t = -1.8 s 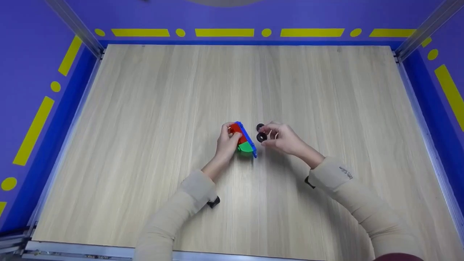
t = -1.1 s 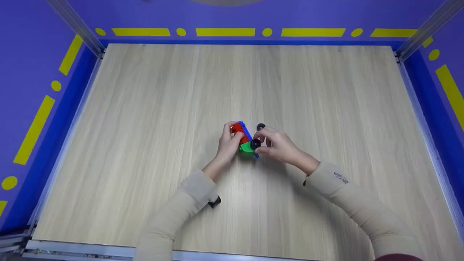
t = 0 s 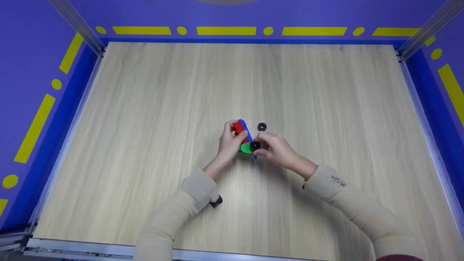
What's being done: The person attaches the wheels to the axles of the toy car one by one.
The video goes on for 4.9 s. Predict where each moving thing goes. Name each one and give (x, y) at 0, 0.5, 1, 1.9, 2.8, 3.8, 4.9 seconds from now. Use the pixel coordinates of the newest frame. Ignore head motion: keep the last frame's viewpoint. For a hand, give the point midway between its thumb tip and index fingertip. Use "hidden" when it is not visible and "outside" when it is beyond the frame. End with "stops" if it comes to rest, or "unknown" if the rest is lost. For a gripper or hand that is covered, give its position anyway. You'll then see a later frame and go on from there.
black toy wheel: (255, 146) (254, 144) (253, 143) (253, 143) (252, 145) (251, 148) (246, 150)
right hand: (257, 151) (255, 149) (253, 147) (253, 148) (252, 149) (252, 154) (264, 137)

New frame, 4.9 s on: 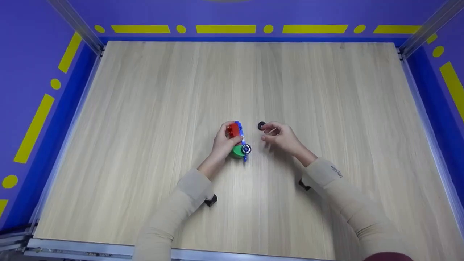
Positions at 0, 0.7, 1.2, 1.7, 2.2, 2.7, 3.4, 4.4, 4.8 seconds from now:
black toy wheel: (262, 126) (262, 126) (262, 126) (262, 126) (262, 127) (266, 132) (263, 138) (255, 135) (252, 132)
right hand: (264, 136) (265, 128) (263, 128) (263, 129) (264, 131) (268, 133) (264, 142) (256, 138) (254, 136)

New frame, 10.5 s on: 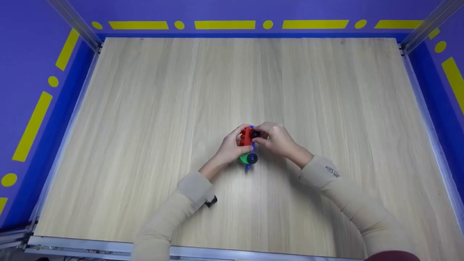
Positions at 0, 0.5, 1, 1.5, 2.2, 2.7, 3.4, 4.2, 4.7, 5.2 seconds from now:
black toy wheel: (252, 158) (251, 159) (251, 159) (251, 160) (250, 160) (247, 159) (242, 156) (238, 157) hidden hidden
black toy wheel: (256, 134) (256, 135) (256, 135) (255, 136) (255, 136) (256, 137) (258, 138) (256, 144) (256, 148) (257, 150)

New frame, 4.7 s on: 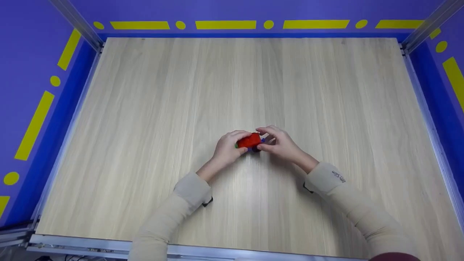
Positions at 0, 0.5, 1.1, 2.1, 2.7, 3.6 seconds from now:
red, green and blue toy car: (246, 143) (248, 144) (249, 144) (257, 136) (258, 111) (256, 107)
black toy wheel: (257, 148) (257, 150) (259, 151) (266, 144) (266, 119) (264, 116)
right hand: (259, 141) (260, 144) (261, 144) (272, 139) (272, 115) (270, 110)

